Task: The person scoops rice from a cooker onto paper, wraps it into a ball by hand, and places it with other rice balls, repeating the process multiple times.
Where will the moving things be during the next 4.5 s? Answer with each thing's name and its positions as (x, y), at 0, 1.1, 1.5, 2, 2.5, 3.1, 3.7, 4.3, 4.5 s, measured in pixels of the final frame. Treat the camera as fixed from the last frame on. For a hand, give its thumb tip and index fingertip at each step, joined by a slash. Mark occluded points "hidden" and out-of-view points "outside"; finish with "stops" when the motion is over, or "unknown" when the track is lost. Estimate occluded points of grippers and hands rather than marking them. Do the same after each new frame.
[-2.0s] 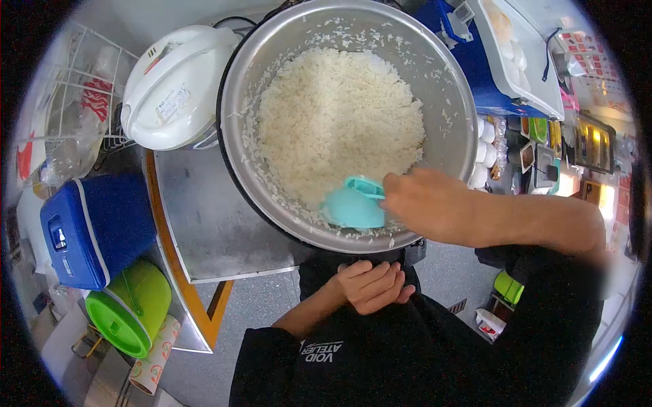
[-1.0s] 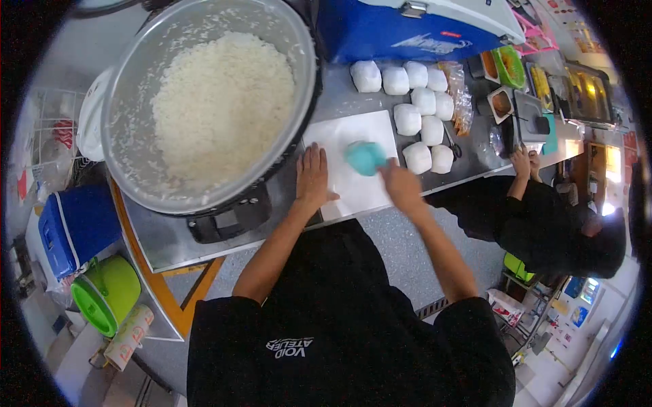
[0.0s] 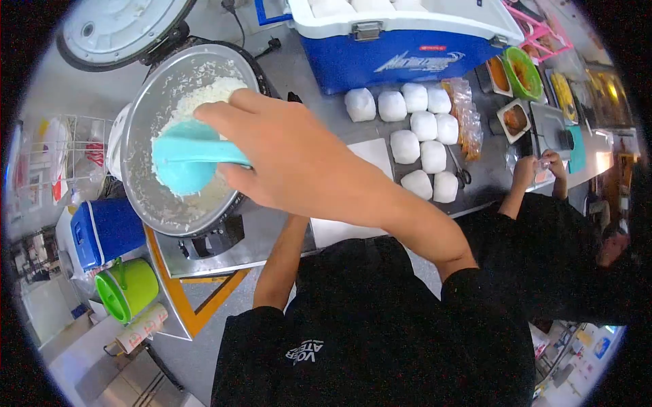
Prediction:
teal plastic rice scoop: (189, 157) (212, 172) stops
white paper rice wrapper: (357, 224) (349, 192) (360, 200) (365, 208) (367, 211) (353, 204) (341, 195) (343, 196) (345, 189)
left hand: (322, 173)/(321, 167) (320, 186)/(320, 174) (347, 199)/(346, 192) (362, 216)/(351, 194) (358, 223)/(356, 216) (346, 193)/(335, 195) (330, 212)/(324, 204) (331, 207)/(327, 200) (350, 212)/(337, 194)
right hand: (227, 175)/(205, 125) (370, 165)/(366, 155) (393, 187)/(393, 175) (394, 195)/(401, 176) (397, 203)/(394, 207) (352, 206)/(357, 204) (366, 199)/(363, 192) (353, 197)/(359, 198) (347, 195)/(361, 186)

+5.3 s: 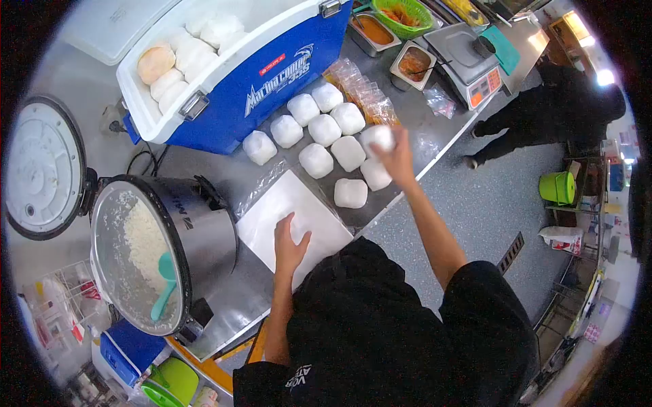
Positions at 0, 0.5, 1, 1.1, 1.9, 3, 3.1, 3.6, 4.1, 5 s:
teal plastic rice scoop: (167, 275) (167, 275) (174, 284) (166, 291) (164, 201) (164, 292) (149, 283) (274, 219) (288, 227) (135, 268)
white paper rice wrapper: (378, 140) (358, 138) stops
portion of white rice: hidden hidden hidden hidden hidden (194, 290) (178, 277) (283, 206) (290, 215) (298, 226)
left hand: (308, 234)/(292, 213) (309, 243)/(297, 221) (210, 357)/(199, 357) (193, 358)/(184, 360) (189, 350)/(183, 342) (197, 349)/(187, 341) (197, 351)/(186, 344) (285, 274)/(253, 251) (292, 273)/(257, 244) (260, 234)/(258, 229)
right hand: (370, 146)/(386, 132) (356, 127)/(357, 116) (153, 311)/(143, 308) (153, 312)/(143, 309) (149, 209)/(145, 205) (147, 287)/(146, 278) (140, 290)/(143, 280) (284, 223)/(300, 233) (306, 236)/(306, 227) (140, 278)/(117, 263)

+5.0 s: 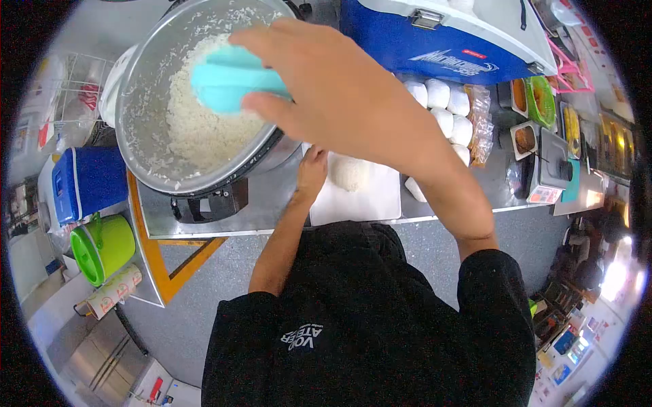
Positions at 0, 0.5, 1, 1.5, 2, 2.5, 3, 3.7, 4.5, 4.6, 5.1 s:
teal plastic rice scoop: (229, 80) (255, 93) stops
white paper rice wrapper: (354, 183) (351, 170) (362, 184) (366, 188) (364, 194) (369, 181) (355, 174) (347, 169) (344, 167) (348, 175) (457, 100)
left hand: (324, 157)/(325, 151) (324, 162)/(327, 152) (350, 170)/(347, 170) (357, 200)/(356, 181) (359, 205)/(360, 187) (348, 173)/(344, 172) (345, 177)/(337, 173) (328, 168)/(327, 156) (336, 172)/(340, 162) (348, 178)/(347, 163) (363, 183)/(351, 155)
right hand: (260, 92)/(246, 45) (354, 138)/(350, 124) (396, 166)/(396, 160) (399, 173)/(404, 155) (398, 209)/(390, 203) (405, 176)/(404, 179) (358, 177)/(361, 172) (364, 165)/(365, 166) (347, 183)/(356, 160) (350, 188)/(361, 164) (456, 99)/(470, 98)

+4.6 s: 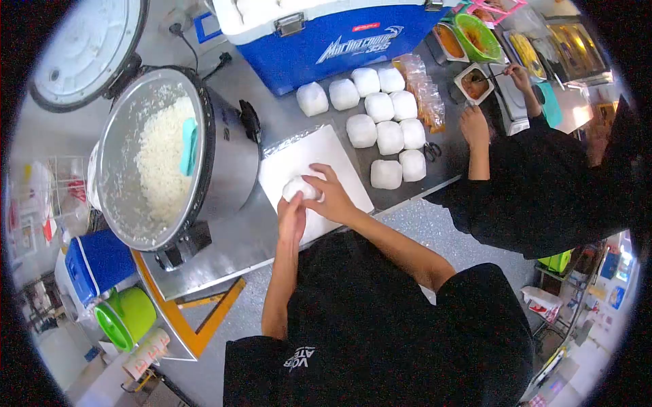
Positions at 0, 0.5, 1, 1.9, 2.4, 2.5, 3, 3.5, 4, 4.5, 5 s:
teal plastic rice scoop: (188, 149) (188, 149) (188, 149) (188, 149) (156, 137) (147, 121) (171, 188) (170, 213) (241, 145) (315, 187) (315, 161)
white paper rice wrapper: (300, 190) (385, 78) stops
portion of white rice: hidden hidden hidden hidden hidden hidden hidden (151, 232) (208, 165) (275, 181) (308, 189)
left hand: (300, 193)/(298, 180) (318, 193)/(300, 172) (353, 159)/(353, 127) (213, 298)/(232, 287) (195, 283)/(167, 264) (188, 274)/(151, 248) (193, 264)/(162, 239) (196, 259)/(159, 238) (275, 250)/(270, 230) (306, 230)/(276, 187) (290, 205)/(274, 180)
right hand: (303, 201)/(305, 176) (382, 77)/(398, 70) (428, 95)/(375, 85) (139, 191)/(138, 175) (163, 122)/(160, 114) (157, 112)/(154, 103) (163, 187)/(171, 176) (151, 211)/(163, 203) (216, 148)/(243, 173) (318, 202)/(327, 193) (323, 189)/(331, 180)

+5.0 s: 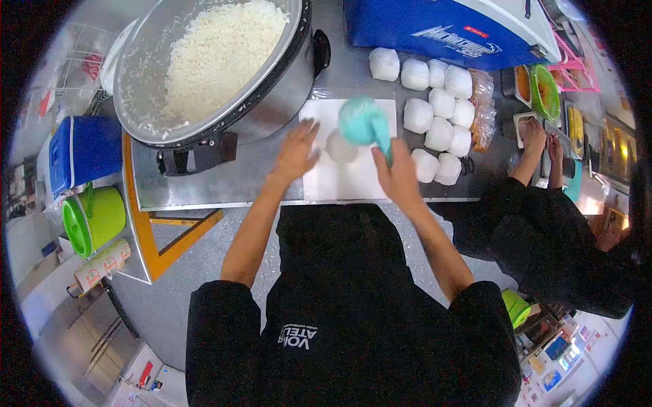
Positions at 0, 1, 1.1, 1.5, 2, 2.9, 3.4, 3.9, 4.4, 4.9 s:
teal plastic rice scoop: (364, 122) (208, 90) stops
white paper rice wrapper: (349, 151) (345, 142) (346, 140) (347, 138) (356, 155) (366, 153) (362, 146) (349, 148) (347, 141) (350, 151)
left hand: (319, 154)/(315, 123) (319, 130)/(323, 122) (319, 130)/(323, 122) (339, 113)/(340, 99) (348, 154)/(348, 147) (347, 159)/(344, 152) (345, 144)/(339, 141) (345, 150)/(337, 143) (325, 144)/(326, 130) (336, 162)/(334, 148)
right hand: (375, 152)/(386, 147) (350, 90)/(346, 83) (347, 102)/(343, 95) (354, 112)/(354, 108) (399, 151)/(399, 134) (398, 152)/(394, 156) (391, 137)/(392, 142) (356, 151)/(359, 142) (367, 135)/(366, 134) (358, 151)/(363, 154)

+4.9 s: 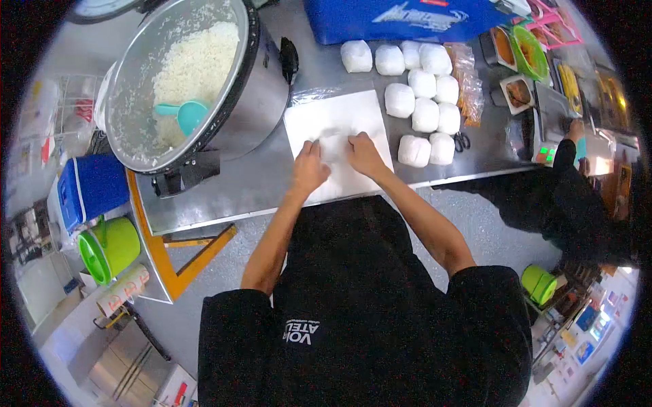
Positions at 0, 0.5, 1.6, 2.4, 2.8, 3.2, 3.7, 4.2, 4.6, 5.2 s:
teal plastic rice scoop: (189, 115) (189, 115) (189, 115) (189, 115) (189, 115) (198, 116) (212, 97) (181, 104) (205, 97) (196, 137)
white paper rice wrapper: (334, 148) (348, 125) (393, 68) (393, 73) hidden hidden hidden hidden hidden hidden
left hand: (325, 160)/(320, 148) (340, 141)/(339, 121) (339, 173)/(340, 140) (340, 172)/(342, 140) (271, 225)/(273, 204) (168, 211)/(155, 208) (170, 188)/(161, 189) (176, 197)/(166, 204) (180, 202)/(173, 202) (180, 212)/(172, 203)
right hand: (345, 146)/(350, 148) (342, 138)/(358, 113) (393, 63)/(410, 63) (387, 98)/(391, 88) (134, 77)/(131, 74) (164, 113)/(158, 97) (199, 82)/(196, 78) (175, 98)/(187, 87) (187, 87)/(197, 74) (172, 130)/(183, 121)

